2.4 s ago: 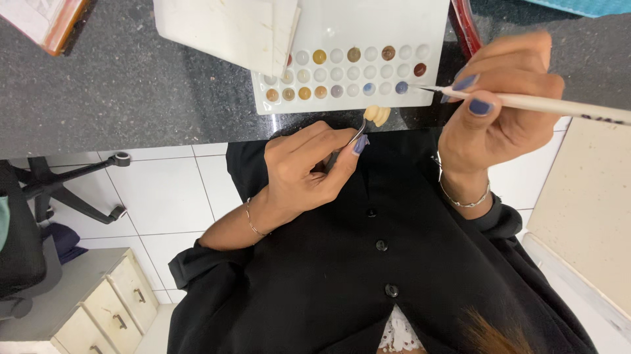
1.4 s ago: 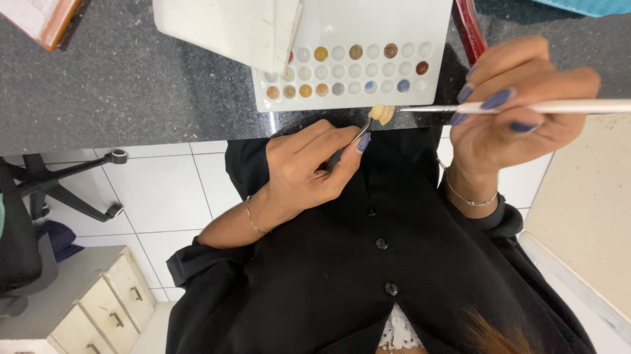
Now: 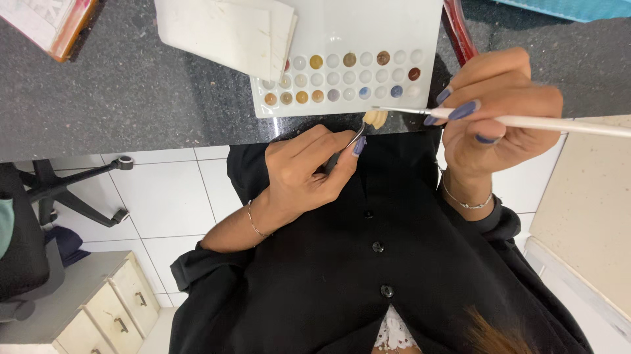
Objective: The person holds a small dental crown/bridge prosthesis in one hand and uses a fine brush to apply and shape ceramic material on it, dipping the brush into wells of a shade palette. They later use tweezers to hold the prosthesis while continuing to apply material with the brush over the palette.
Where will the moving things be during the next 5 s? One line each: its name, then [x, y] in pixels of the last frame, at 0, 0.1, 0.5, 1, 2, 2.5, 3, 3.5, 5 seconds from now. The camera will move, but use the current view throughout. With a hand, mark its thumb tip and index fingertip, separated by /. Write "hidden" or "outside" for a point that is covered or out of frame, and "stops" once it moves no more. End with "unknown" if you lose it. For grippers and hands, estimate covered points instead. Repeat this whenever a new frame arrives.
white fine-tipped brush: [542, 124] [546, 126] [550, 135] [557, 154] [552, 151] [549, 151] [551, 146] [542, 86] [515, 71]
ivory three-tooth dental bridge: [376, 118] [374, 118] [379, 121] [388, 125] [388, 125] [387, 125] [386, 124] [361, 123] [349, 76]
curved metal tweezers: [333, 159] [332, 160] [334, 162] [342, 162] [342, 161] [341, 162] [342, 161] [339, 147] [280, 81]
left hand: [354, 140]/[351, 136] [355, 141]/[351, 137] [357, 140]/[353, 137] [360, 143]/[359, 138] [361, 141]/[358, 137] [361, 143]/[358, 139] [359, 142]/[356, 138] [343, 145]/[354, 137] [327, 88]/[316, 58]
right hand: [483, 140]/[473, 102] [487, 152]/[476, 110] [504, 165]/[468, 124] [504, 154]/[491, 122] [492, 172]/[476, 127] [488, 176]/[471, 132] [491, 167]/[473, 128] [526, 102]/[547, 75] [508, 107]/[522, 80]

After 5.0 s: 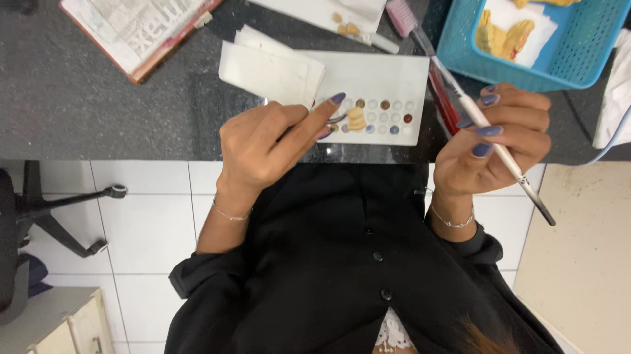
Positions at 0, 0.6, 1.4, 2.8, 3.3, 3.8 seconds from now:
white fine-tipped brush: [483, 125] [506, 186] [499, 205] stops
ivory three-tooth dental bridge: [356, 119] [374, 138] [376, 149] stops
left hand: [337, 127]/[332, 103] [326, 121]/[349, 119] [329, 128]/[349, 127] stops
right hand: [480, 150]/[488, 132] [491, 201]/[476, 171] [464, 210]/[452, 178] [467, 213]/[451, 181] [462, 213]/[452, 182] [458, 204]/[444, 177]

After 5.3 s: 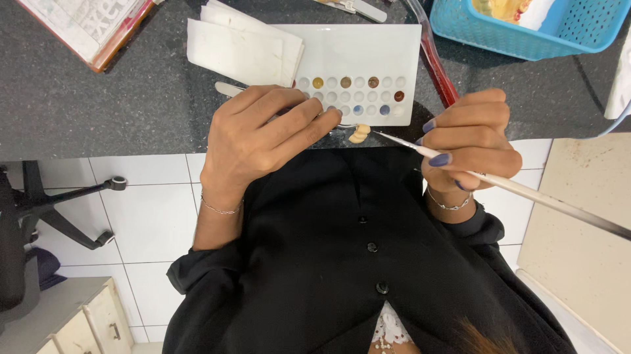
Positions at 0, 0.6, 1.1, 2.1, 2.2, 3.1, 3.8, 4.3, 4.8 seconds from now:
white fine-tipped brush: [498, 181] [494, 183] [492, 187] [494, 197] [487, 197] [483, 205] [480, 214] [477, 213] [483, 212]
right hand: [455, 187]/[440, 160] [451, 191]/[432, 163] [448, 191]/[427, 161] [448, 200]/[432, 170] [440, 201]/[422, 167] [436, 205]/[421, 174] [430, 210]/[421, 181] [426, 207]/[412, 175] [438, 206]/[423, 179]

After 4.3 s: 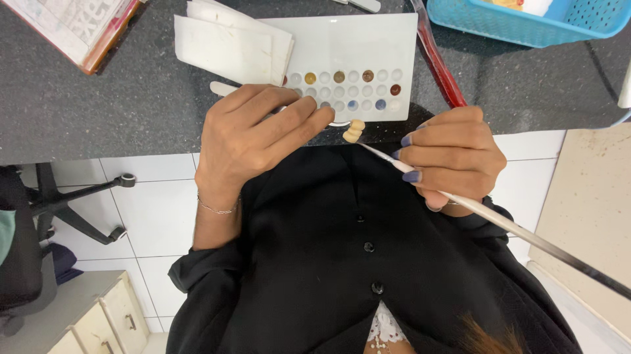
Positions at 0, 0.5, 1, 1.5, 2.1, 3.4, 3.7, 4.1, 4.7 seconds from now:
white fine-tipped brush: [480, 209] [486, 209] [488, 213] [496, 220] [496, 219] [450, 133] [444, 115] [464, 83] [413, 100]
ivory three-tooth dental bridge: [353, 131] [352, 134] [355, 136] [356, 137] [358, 138] [328, 87] [339, 85] [368, 132] [361, 131]
curved metal tweezers: [278, 109] [277, 111] [280, 113] [278, 115] [282, 114] [332, 119] [342, 139] [339, 142] hidden
left hand: [304, 112]/[325, 107] [304, 114]/[324, 110] [312, 114]/[324, 114] [312, 114]/[330, 111] [318, 116]/[329, 114] [340, 119]/[335, 108] [345, 111]/[341, 108] [366, 138]/[356, 136] [361, 136]/[353, 133]
right hand: [427, 204]/[413, 170] [439, 203]/[424, 174] [442, 212]/[429, 177] [452, 227]/[440, 188] [455, 216]/[445, 186] [430, 147]/[422, 122] [402, 165]/[422, 138] [441, 94]/[457, 75] [383, 101]/[392, 99]

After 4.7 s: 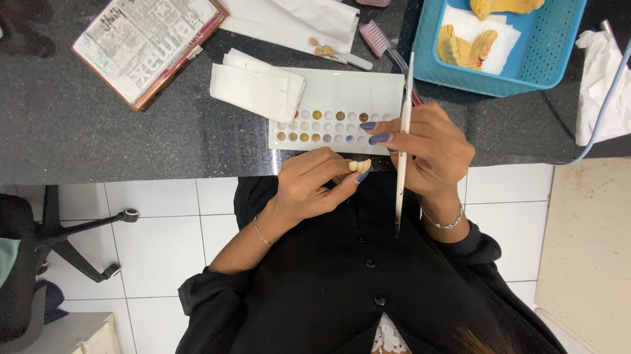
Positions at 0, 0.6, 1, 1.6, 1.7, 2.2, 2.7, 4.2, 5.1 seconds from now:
white fine-tipped brush: [404, 138] [416, 142] [415, 140] [437, 174] [414, 155] [402, 136] [403, 136] [404, 125] [402, 130]
right hand: [378, 138]/[386, 137] [390, 138]/[398, 140] [386, 138]/[400, 140] [389, 198]/[401, 181] [376, 167]/[381, 152] [375, 140]/[377, 130] [377, 137]/[379, 127] [384, 127]/[384, 125] [381, 124]/[382, 123]

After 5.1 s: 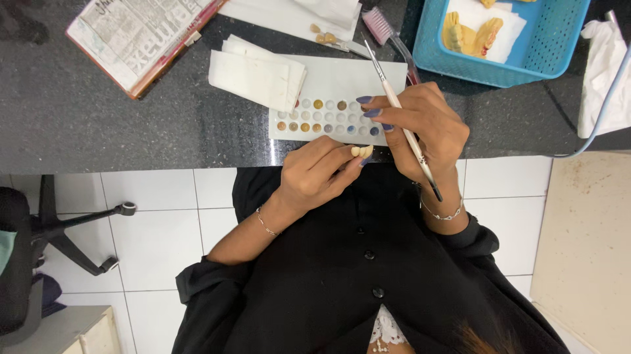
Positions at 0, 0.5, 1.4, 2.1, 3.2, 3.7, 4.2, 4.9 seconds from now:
white fine-tipped brush: [403, 121] [411, 122] [410, 121] [410, 126] [493, 151] [491, 143] [495, 136] [484, 140]
ivory three-tooth dental bridge: [362, 151] [347, 145] [352, 143] [353, 142] [353, 130] [352, 133] [351, 134] [347, 134]
left hand: [362, 154]/[354, 150] [354, 149]/[348, 145] [356, 147]/[349, 143] stops
right hand: [382, 114]/[383, 114] [390, 116]/[394, 117] [389, 115]/[392, 119] [389, 116]/[393, 118] [438, 155]/[420, 133] [436, 151]/[421, 132] [442, 141]/[429, 125] [427, 140]/[412, 128]

